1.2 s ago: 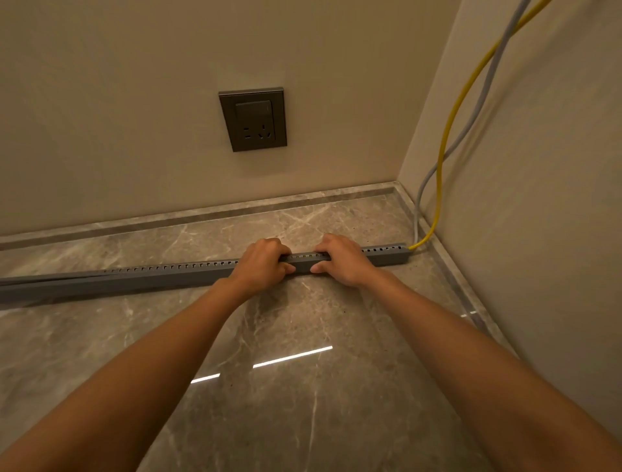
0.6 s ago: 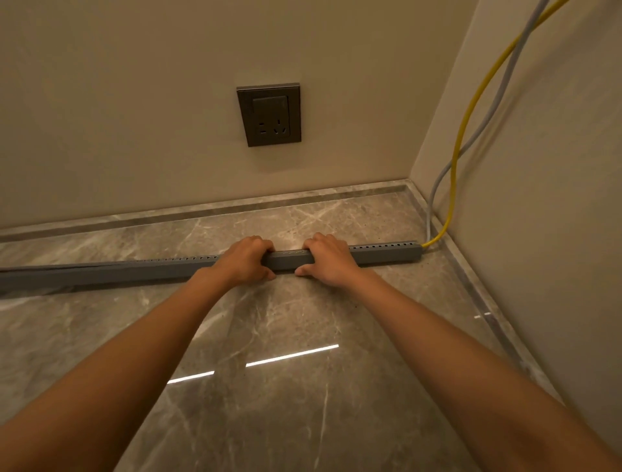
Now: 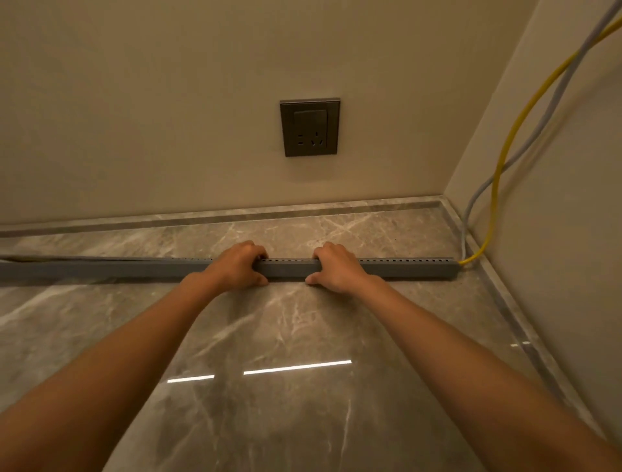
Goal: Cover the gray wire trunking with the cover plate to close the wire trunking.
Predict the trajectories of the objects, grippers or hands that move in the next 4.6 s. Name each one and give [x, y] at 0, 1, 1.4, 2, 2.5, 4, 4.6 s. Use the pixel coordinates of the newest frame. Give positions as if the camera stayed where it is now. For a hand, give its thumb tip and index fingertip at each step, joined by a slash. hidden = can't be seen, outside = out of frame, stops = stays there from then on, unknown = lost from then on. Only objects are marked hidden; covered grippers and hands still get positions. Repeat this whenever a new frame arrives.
gray slotted wire trunking with cover plate: [199, 269] [187, 273] [190, 273] [204, 273] [210, 272] [184, 271] [171, 270]
left hand: [267, 277]/[267, 256] [258, 277]/[256, 264] [258, 276]/[257, 265] [209, 278]/[212, 263] [209, 278]/[211, 261] [152, 273]/[155, 260] [136, 272]/[144, 255]
right hand: [303, 276]/[314, 262] [270, 279]/[278, 269] [272, 278]/[279, 271] [225, 279]/[236, 260] [232, 280]/[242, 262] [166, 273]/[180, 262] [154, 275]/[168, 261]

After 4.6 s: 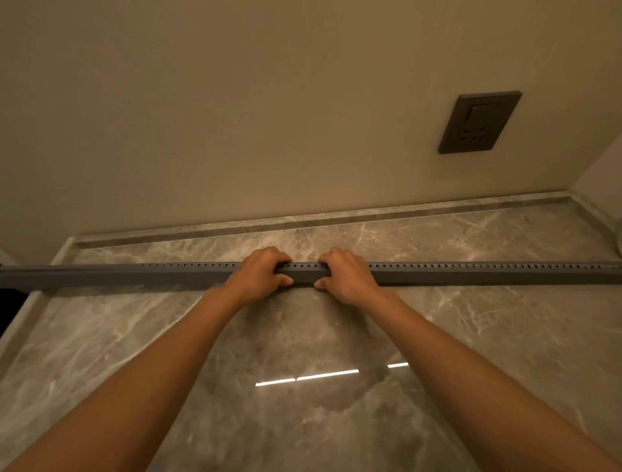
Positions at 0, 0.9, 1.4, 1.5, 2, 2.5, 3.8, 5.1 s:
gray slotted wire trunking with cover plate: [326, 273] [330, 275] [304, 276] [298, 275] [302, 279] [291, 279] [211, 281] [264, 274]
left hand: [293, 276]/[291, 258] [255, 277]/[254, 263] [187, 279]/[189, 264] [185, 277]/[187, 264] [190, 280]/[190, 268] [132, 283]/[134, 268] [60, 283]/[70, 265] [117, 266]/[129, 259]
right hand: [312, 279]/[317, 263] [271, 282]/[281, 269] [203, 281]/[215, 268] [194, 281]/[206, 269] [201, 282]/[211, 276] [151, 280]/[167, 273] [67, 284]/[90, 277] [230, 280]/[239, 260]

